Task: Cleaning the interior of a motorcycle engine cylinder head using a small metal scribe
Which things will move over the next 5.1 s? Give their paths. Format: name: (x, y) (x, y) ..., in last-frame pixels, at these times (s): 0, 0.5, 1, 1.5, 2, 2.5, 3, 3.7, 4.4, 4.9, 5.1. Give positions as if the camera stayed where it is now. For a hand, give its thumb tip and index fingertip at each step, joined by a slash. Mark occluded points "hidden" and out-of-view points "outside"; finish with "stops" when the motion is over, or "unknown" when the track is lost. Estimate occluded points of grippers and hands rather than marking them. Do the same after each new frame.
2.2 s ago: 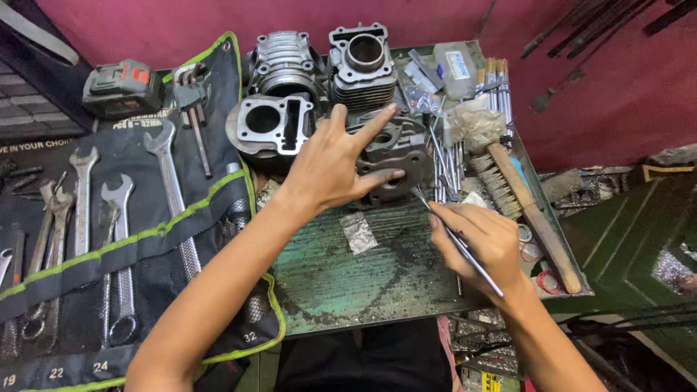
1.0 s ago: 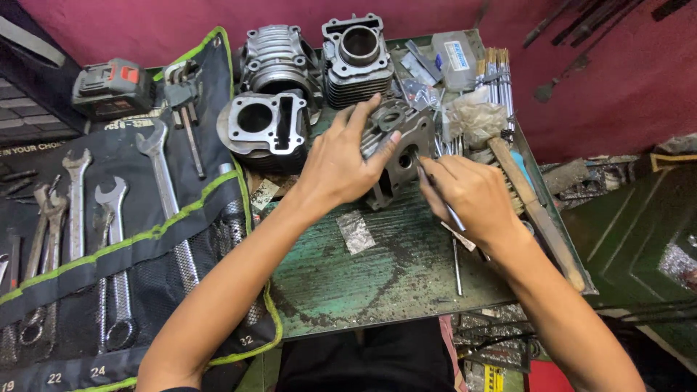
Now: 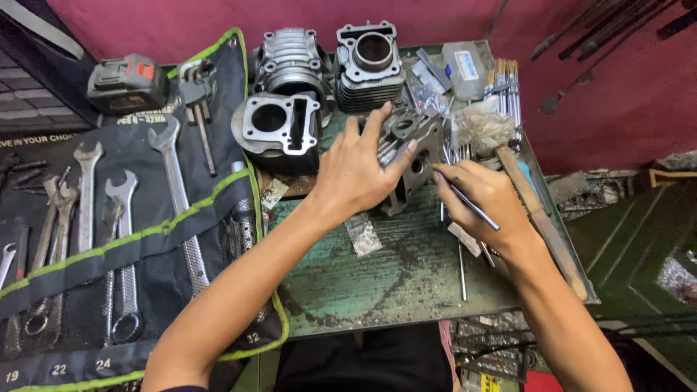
grey finned cylinder head: (408, 161) (410, 160) (411, 161) (406, 159) (394, 152) (388, 150) stops
thin metal scribe: (462, 197) (457, 209) (454, 202) (445, 191) (434, 176) (422, 179) stops
left hand: (414, 150)/(389, 110) (418, 148)/(389, 110) (414, 149)/(391, 109) (399, 154)/(385, 113) (385, 135)/(378, 97) (380, 128)/(378, 97) (374, 124)/(372, 97) stops
right hand: (434, 178)/(430, 173) (433, 193)/(427, 187) (430, 188)/(420, 173) (432, 181)/(423, 171) (419, 175)/(413, 157) (407, 169)/(398, 157) (403, 174)/(395, 163) (404, 172)/(392, 161) (406, 165)/(398, 154) (405, 168)/(396, 154) (401, 166)/(392, 153)

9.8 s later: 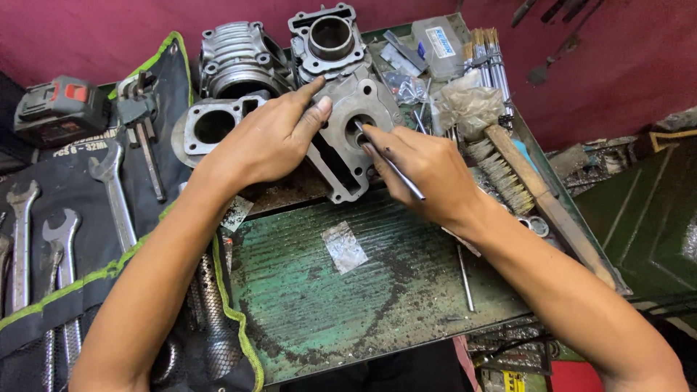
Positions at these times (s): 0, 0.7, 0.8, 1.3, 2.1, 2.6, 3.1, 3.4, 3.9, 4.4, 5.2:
thin metal scribe: (389, 161) (393, 160) (408, 151) (397, 156) (412, 163) (388, 179) (411, 171) (412, 170) (408, 174) (402, 178) (403, 168)
left hand: (325, 102)/(323, 79) (325, 102)/(322, 80) (325, 102)/(322, 82) (330, 100)/(320, 70) (334, 125)/(322, 90) (331, 116)/(314, 90) (337, 118)/(309, 91) stops
right hand: (371, 148)/(359, 136) (369, 146)/(358, 138) (377, 140)/(367, 136) (371, 153)/(364, 133) (383, 151)/(370, 143) (383, 160)/(369, 149) (379, 159)/(370, 155) (384, 160)/(373, 156) (389, 168)/(379, 147) (389, 169)/(379, 157) (388, 162)/(377, 151)

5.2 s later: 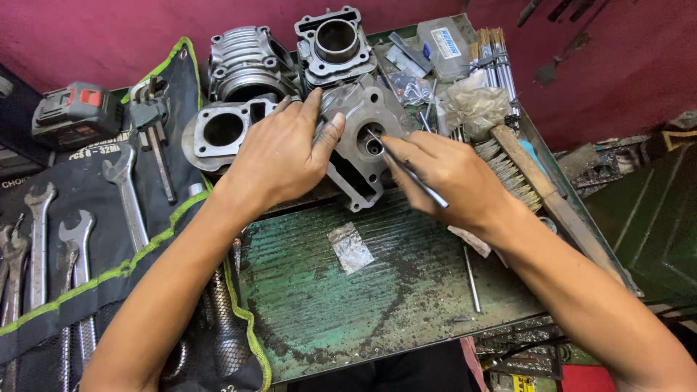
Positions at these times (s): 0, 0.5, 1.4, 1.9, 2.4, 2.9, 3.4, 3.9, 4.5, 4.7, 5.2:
thin metal scribe: (407, 169) (406, 171) (407, 182) (407, 187) (413, 181) (414, 175) (410, 168) (404, 168) (401, 173) (402, 177) (403, 181)
right hand: (392, 163)/(381, 151) (392, 164)/(379, 149) (391, 167)/(380, 157) (387, 176)/(372, 162) (388, 171)/(376, 162) (389, 161)/(378, 153) (384, 155)/(373, 147) (383, 154)/(372, 146) (383, 159)/(367, 152) (381, 161)/(369, 152) (383, 166)/(370, 157)

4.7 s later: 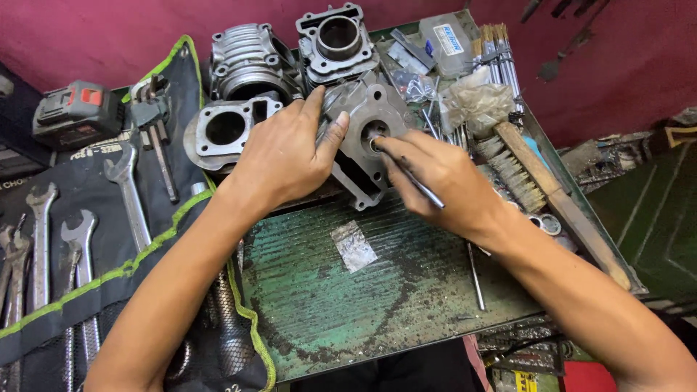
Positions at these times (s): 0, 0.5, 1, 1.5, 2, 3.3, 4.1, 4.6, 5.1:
left hand: (345, 120)/(320, 90) (343, 121)/(322, 88) (346, 126)/(329, 88) (341, 123)/(327, 85) (343, 125)/(333, 86) stops

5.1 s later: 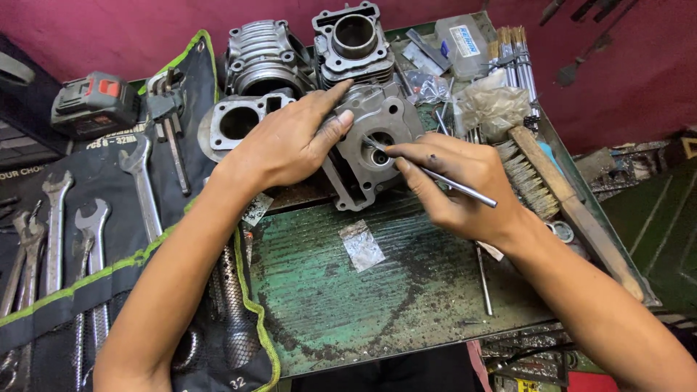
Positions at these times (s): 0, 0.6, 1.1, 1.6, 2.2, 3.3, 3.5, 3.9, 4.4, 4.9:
grey finned cylinder head: (370, 145) (375, 146) (384, 144) (380, 138) (397, 135) (379, 116) (367, 139) (357, 145) (365, 138) (379, 162)
thin metal scribe: (431, 173) (455, 174) (461, 167) (471, 153) (502, 153) (531, 136) (503, 133) (493, 153) (484, 178) (473, 186)
left hand: (348, 117)/(348, 85) (354, 125)/(343, 90) (365, 127)/(342, 92) (370, 124)/(327, 63) (397, 142)/(397, 59) (424, 149)/(326, 89) (419, 187)/(315, 128) (359, 226)/(302, 133) (354, 203)/(342, 94) (356, 223)/(358, 111)
right hand: (401, 159)/(385, 156) (422, 154)/(412, 159) (427, 148)/(421, 155) (436, 134)/(433, 154) (470, 121)/(467, 137) (514, 103)/(491, 112) (482, 104)/(473, 120) (465, 115)/(451, 131) (461, 147)/(443, 145) (447, 164)/(435, 161)

